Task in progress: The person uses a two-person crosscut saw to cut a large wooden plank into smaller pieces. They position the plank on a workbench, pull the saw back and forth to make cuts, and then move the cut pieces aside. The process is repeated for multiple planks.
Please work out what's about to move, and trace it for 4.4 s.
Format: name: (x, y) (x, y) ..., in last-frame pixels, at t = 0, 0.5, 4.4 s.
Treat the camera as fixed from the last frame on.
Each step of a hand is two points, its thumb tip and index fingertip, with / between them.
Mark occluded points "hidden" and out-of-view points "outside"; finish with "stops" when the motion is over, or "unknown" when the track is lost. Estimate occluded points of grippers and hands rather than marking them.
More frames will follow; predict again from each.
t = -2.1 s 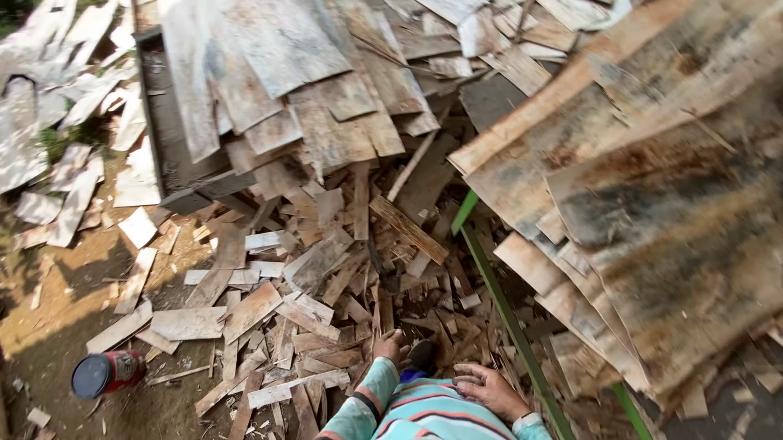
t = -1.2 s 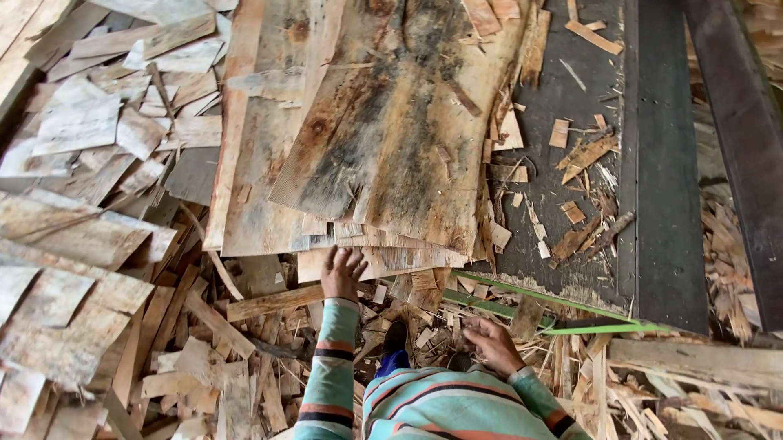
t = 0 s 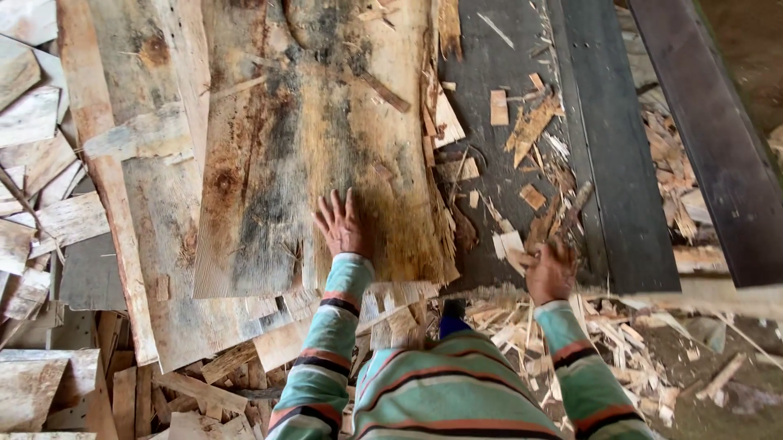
left hand: (371, 212)/(347, 187) (368, 210)/(337, 192) (361, 245)/(322, 230)
right hand: (534, 259)/(533, 242) (436, 119)/(449, 97) (503, 33)/(503, 26)

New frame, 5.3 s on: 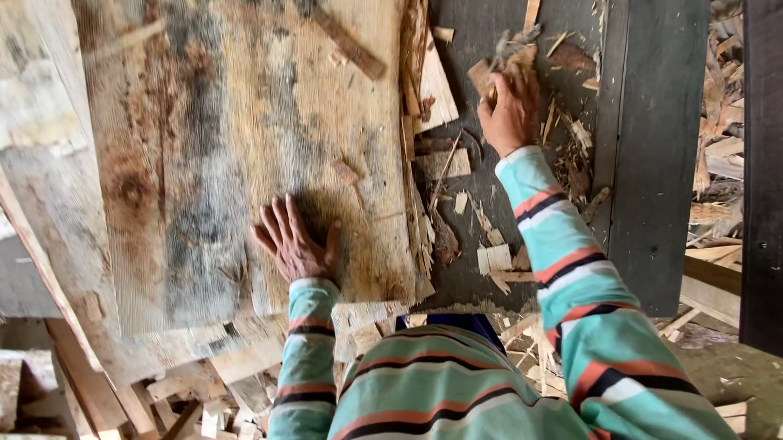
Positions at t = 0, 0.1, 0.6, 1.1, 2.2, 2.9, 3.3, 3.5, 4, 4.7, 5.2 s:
stained veneer sheet with oval hole: (245, 110) (245, 110) (245, 110) (245, 110) (245, 110) (245, 110) (245, 110) (283, 24) (295, 21) (322, 49) (348, 40)
handful of wood scraps: (504, 67) (478, 95) (508, 221) (463, 236) (502, 228) (476, 291) hidden hidden hidden hidden hidden
small brown wood chip: (345, 171) (345, 171) (345, 171) (345, 171) (345, 171) (345, 171) (345, 171) (351, 131) (418, 64) (395, 28) hidden
left hand: (338, 221)/(285, 194) (337, 219)/(284, 193) (375, 242)/(343, 199) (441, 247)/(433, 209) (494, 246)/(482, 218) (510, 302)/(489, 264) (196, 269)/(124, 295) (150, 280)/(110, 294) (187, 332)/(207, 336) (283, 326)/(274, 301) (303, 351)/(299, 304)
right hand: (486, 99)/(503, 68) (482, 124)/(487, 87) (465, 213)/(448, 195) (463, 233)/(457, 209) (509, 250)/(507, 222) (440, 265)/(451, 229) (388, 228)/(412, 186) (350, 164)/(359, 125) (425, 84)/(427, 79) (402, 62)/(407, 49) (677, 146)/(742, 119)

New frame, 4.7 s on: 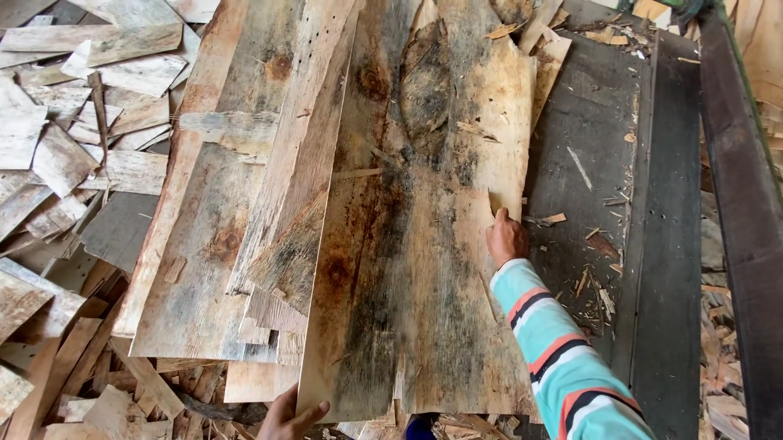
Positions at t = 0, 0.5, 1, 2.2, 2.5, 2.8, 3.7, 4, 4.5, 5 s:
stained veneer sheet with oval hole: (416, 202) (433, 213) (519, 207) (486, 279) (477, 297) (480, 274) (419, 236) (406, 240) (413, 245) (431, 244)
left hand: (323, 401)/(316, 376) (369, 414)/(379, 369) (587, 433)/(562, 315) (471, 321)/(458, 295) (395, 309)/(413, 306) (429, 413)/(408, 338) (279, 334)/(285, 299) (263, 340)/(266, 314) (291, 363)/(284, 337) (410, 288)/(410, 255)
right hand: (494, 226)/(501, 220) (715, 339)/(761, 333) (548, 387)/(588, 362) unknown

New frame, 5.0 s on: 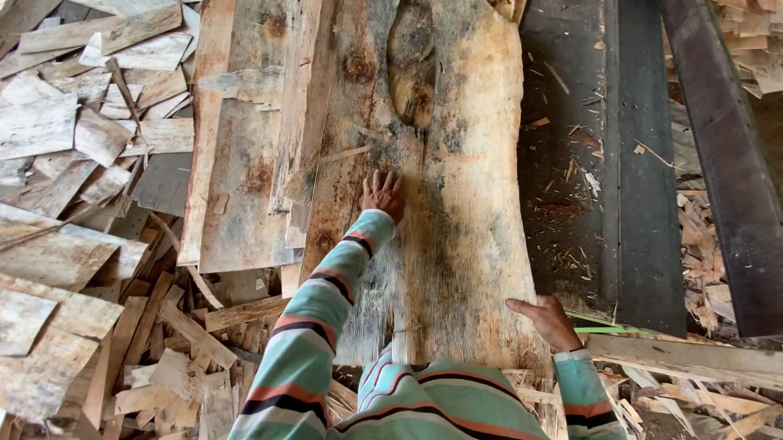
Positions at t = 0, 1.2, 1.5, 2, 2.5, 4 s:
stained veneer sheet with oval hole: (422, 171) (420, 176) (421, 175) (460, 172) (519, 176) (585, 191)
left hand: (410, 205)/(405, 177) (411, 198)/(405, 175) (411, 197)/(406, 174) (353, 278)/(331, 265) (426, 289)/(413, 272) (456, 307)/(461, 280)
right hand: (509, 303)/(530, 310) (508, 295)/(532, 301) (508, 295)/(541, 297) (546, 315)/(571, 315) (619, 314)/(646, 301) (684, 377)/(681, 364)

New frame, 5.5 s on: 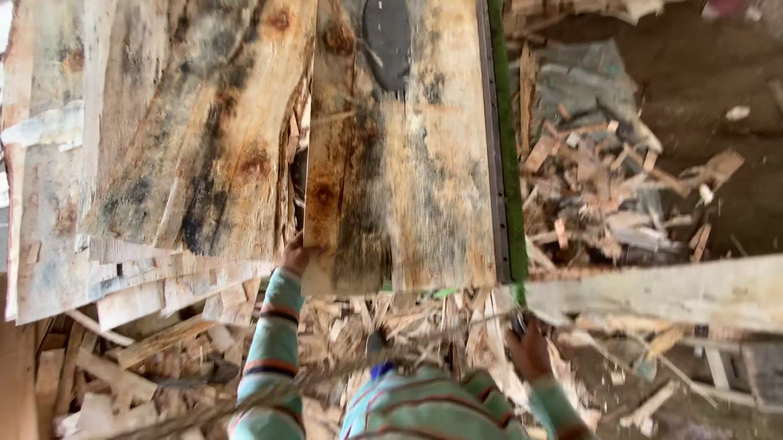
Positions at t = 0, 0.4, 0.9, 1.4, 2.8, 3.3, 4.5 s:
stained veneer sheet with oval hole: (404, 128) (392, 133) (401, 129) (398, 167) (361, 155) (388, 157) (380, 157)
long green cutter blade with black handle: (504, 134) (512, 137) (493, 171) (493, 171) (493, 171) (493, 171) (481, 126)
left hand: (321, 246)/(317, 227) (316, 251)/(312, 231) (308, 288)/(316, 276) (315, 286)/(322, 281) (394, 337)/(394, 318) (346, 314)/(364, 310) (370, 323)/(375, 319)
right hand: (511, 333)/(525, 329) (544, 328)/(552, 315) (580, 274)/(558, 256) (500, 299)/(505, 283) (282, 324)/(297, 273) (495, 298)/(524, 284) (563, 298)/(535, 290)

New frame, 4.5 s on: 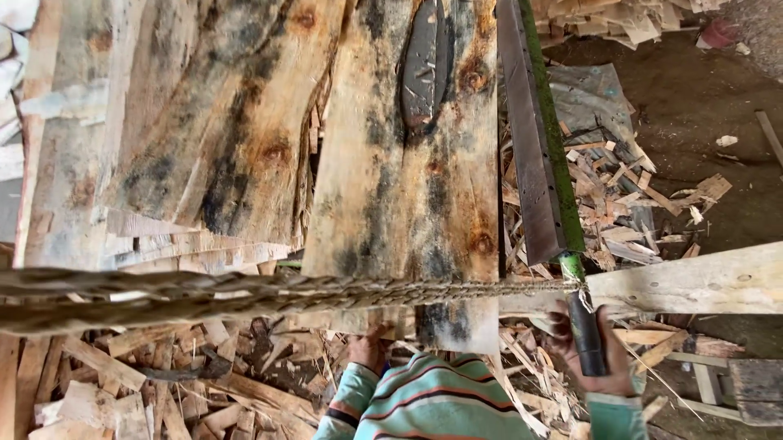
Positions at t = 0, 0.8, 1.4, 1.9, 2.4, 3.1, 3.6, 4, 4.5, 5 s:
stained veneer sheet with oval hole: (410, 165) (412, 154) (419, 145) (423, 122) (423, 127) (423, 133) (418, 194) (423, 194) (418, 186) (289, 189)
long green cutter blade with black handle: (536, 134) (545, 121) (556, 121) (565, 124) (567, 138) (578, 137) (534, 140) stops
left hand: (385, 327)/(390, 324) (401, 316)/(402, 318) (406, 287)/(412, 291) (405, 249)/(411, 245) (412, 251)/(404, 254) (406, 270)/(410, 273) (324, 375)/(352, 370) (336, 308)/(335, 307) (327, 303)/(330, 292) (233, 324)/(233, 309)
right hand: (587, 312)/(557, 303) (592, 323)/(588, 309) (549, 327)/(554, 319) (577, 331)/(587, 320) (565, 338)/(570, 324) (577, 330)/(589, 336) (522, 362)/(530, 346) (512, 357)/(522, 336) (485, 354)/(498, 337) (414, 310)/(433, 283)

